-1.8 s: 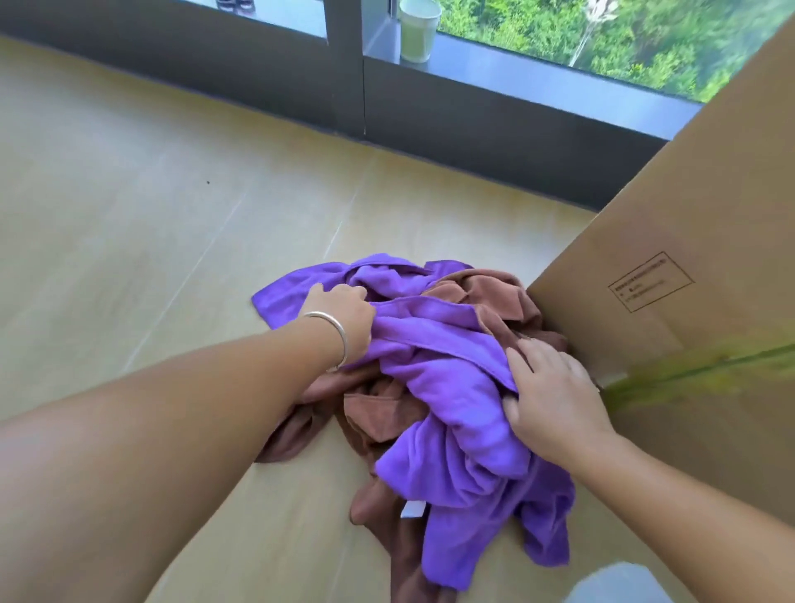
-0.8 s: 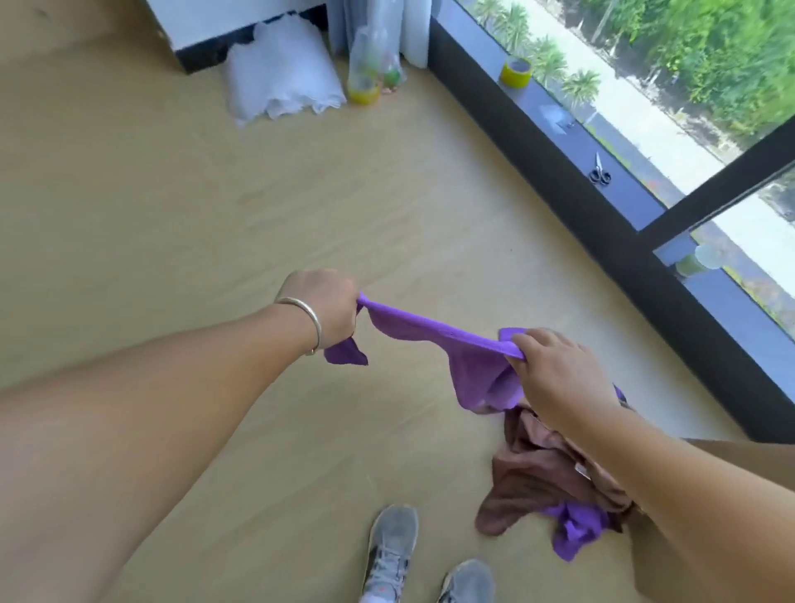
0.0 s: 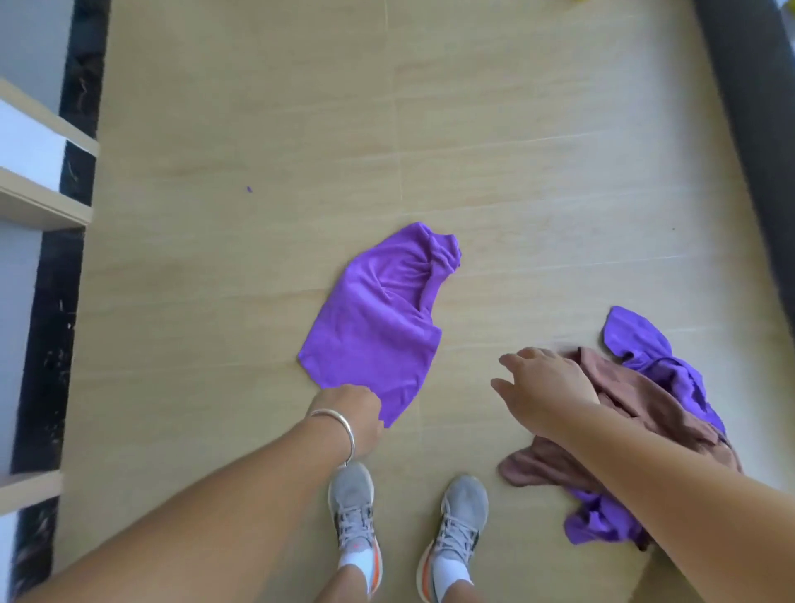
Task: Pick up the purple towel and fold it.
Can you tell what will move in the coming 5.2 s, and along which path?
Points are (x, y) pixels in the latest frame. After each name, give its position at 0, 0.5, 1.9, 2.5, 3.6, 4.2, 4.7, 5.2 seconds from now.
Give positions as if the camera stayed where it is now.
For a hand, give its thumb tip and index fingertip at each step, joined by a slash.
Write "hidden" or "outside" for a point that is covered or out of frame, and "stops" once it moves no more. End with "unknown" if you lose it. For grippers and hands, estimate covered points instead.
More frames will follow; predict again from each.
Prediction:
purple towel: (379, 317) (379, 317) (373, 321) (335, 377) (264, 181) (326, 409) (348, 405) (368, 373)
left hand: (375, 413)/(364, 413) (262, 432)/(273, 417) (312, 370)/(325, 362) (248, 434)/(258, 432) outside/(70, 177) (244, 494)/(269, 478) (278, 376)/(289, 374) (334, 335)/(341, 315)
right hand: (492, 372)/(499, 357) (389, 430)/(401, 399) (390, 405)/(391, 393) (402, 471)/(395, 469) (412, 202)/(393, 206) (427, 534)/(417, 528) (423, 381)/(414, 378) (400, 348)/(397, 329)

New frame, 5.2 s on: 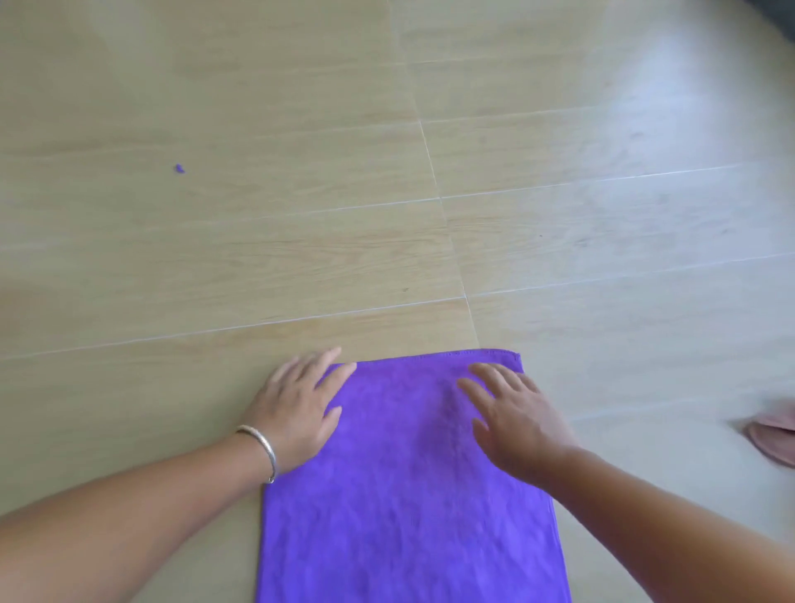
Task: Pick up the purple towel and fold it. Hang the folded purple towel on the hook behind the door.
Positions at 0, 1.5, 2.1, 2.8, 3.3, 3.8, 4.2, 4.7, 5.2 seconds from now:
purple towel: (410, 491) (409, 425) hidden hidden hidden hidden hidden hidden hidden
left hand: (336, 408)/(347, 366) (271, 550)/(310, 489) unknown
right hand: (479, 429)/(465, 388) (558, 571)/(539, 533) unknown

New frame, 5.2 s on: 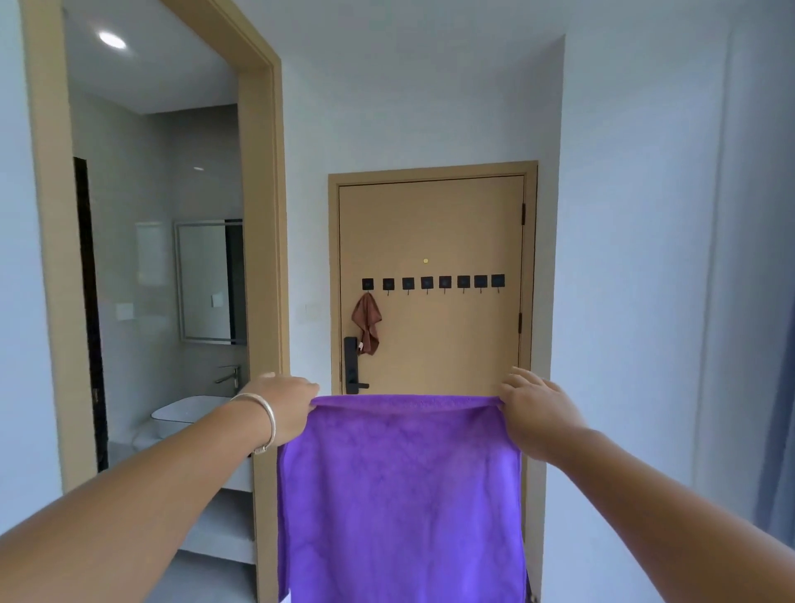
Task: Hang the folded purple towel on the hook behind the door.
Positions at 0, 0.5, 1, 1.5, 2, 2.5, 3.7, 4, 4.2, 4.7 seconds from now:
purple towel: (404, 504) (405, 433) (380, 382) (373, 365) (381, 346) (379, 335) (383, 313) (386, 314) (385, 319) (387, 321)
left hand: (305, 394)/(303, 412) (339, 366)/(336, 375) (333, 334)/(332, 340) (331, 331)/(330, 335) (345, 319)/(343, 323) (352, 309)/(354, 311) (367, 293)/(375, 285) (370, 298)/(375, 294) (375, 305)/(380, 302) (376, 307)/(378, 308)
right hand: (499, 392)/(495, 397) (470, 364)/(468, 365) (429, 334)/(429, 335) (413, 327)/(411, 328) (414, 313)/(412, 314) (411, 307)/(410, 306) (403, 291)/(396, 286) (400, 297)/(399, 293) (396, 308)/(395, 303) (401, 316)/(399, 312)

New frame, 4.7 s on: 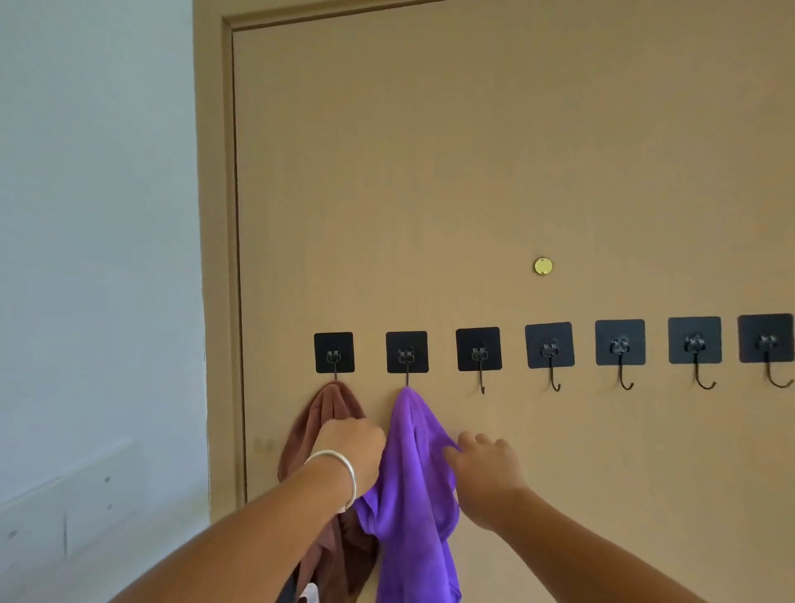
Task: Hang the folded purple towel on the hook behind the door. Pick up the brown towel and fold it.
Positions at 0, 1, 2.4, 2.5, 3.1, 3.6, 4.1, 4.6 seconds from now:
left hand: (369, 447)/(376, 444) outside unknown
right hand: (464, 477)/(451, 451) outside unknown

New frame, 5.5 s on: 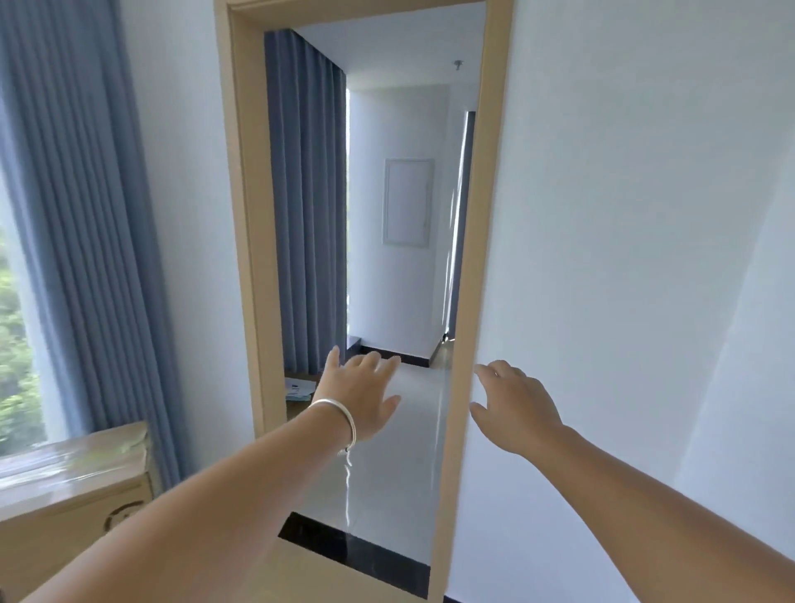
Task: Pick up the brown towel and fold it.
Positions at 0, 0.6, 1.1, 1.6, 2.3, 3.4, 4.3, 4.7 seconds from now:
left hand: (400, 392)/(396, 354) (200, 374)/(182, 342) outside outside outside outside outside outside
right hand: (476, 398)/(479, 375) (272, 356)/(267, 334) (94, 410)/(75, 388) (3, 518)/outside outside outside outside outside

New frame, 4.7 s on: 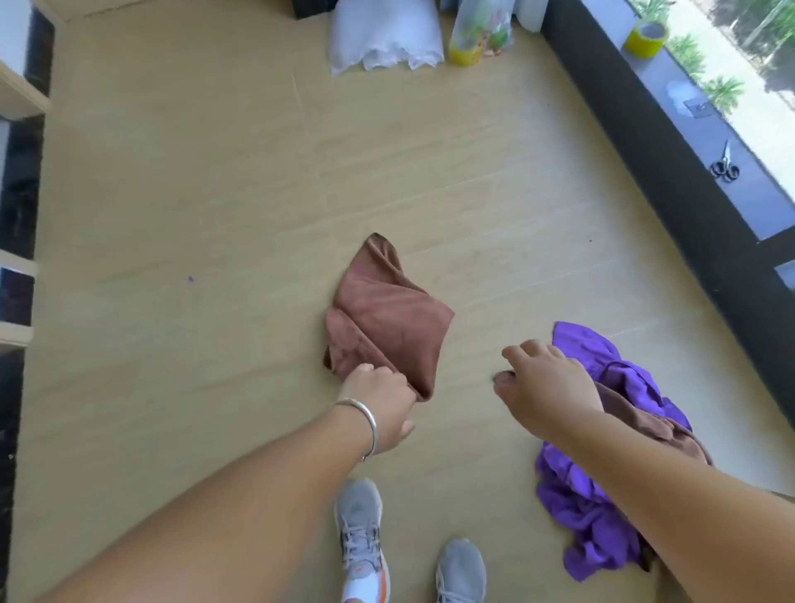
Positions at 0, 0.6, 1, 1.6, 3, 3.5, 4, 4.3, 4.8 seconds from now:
brown towel: (385, 321) (385, 321) (385, 321) (382, 325) (343, 371) (268, 361) (119, 216) (189, 282) (303, 404)
left hand: (414, 415)/(401, 398) (288, 428)/(287, 414) (284, 373)/(294, 356) (318, 324)/(336, 312) (235, 430)/(242, 430) (117, 329)/(106, 337) outside outside/(19, 341) (198, 501)/(218, 492)
right hand: (495, 374)/(502, 353) (399, 428)/(409, 396) (351, 399)/(351, 370) (356, 379)/(346, 360) (422, 425)/(414, 425) (384, 269)/(367, 282) (285, 47)/(265, 77) (319, 260)/(343, 272) (399, 457)/(418, 453)

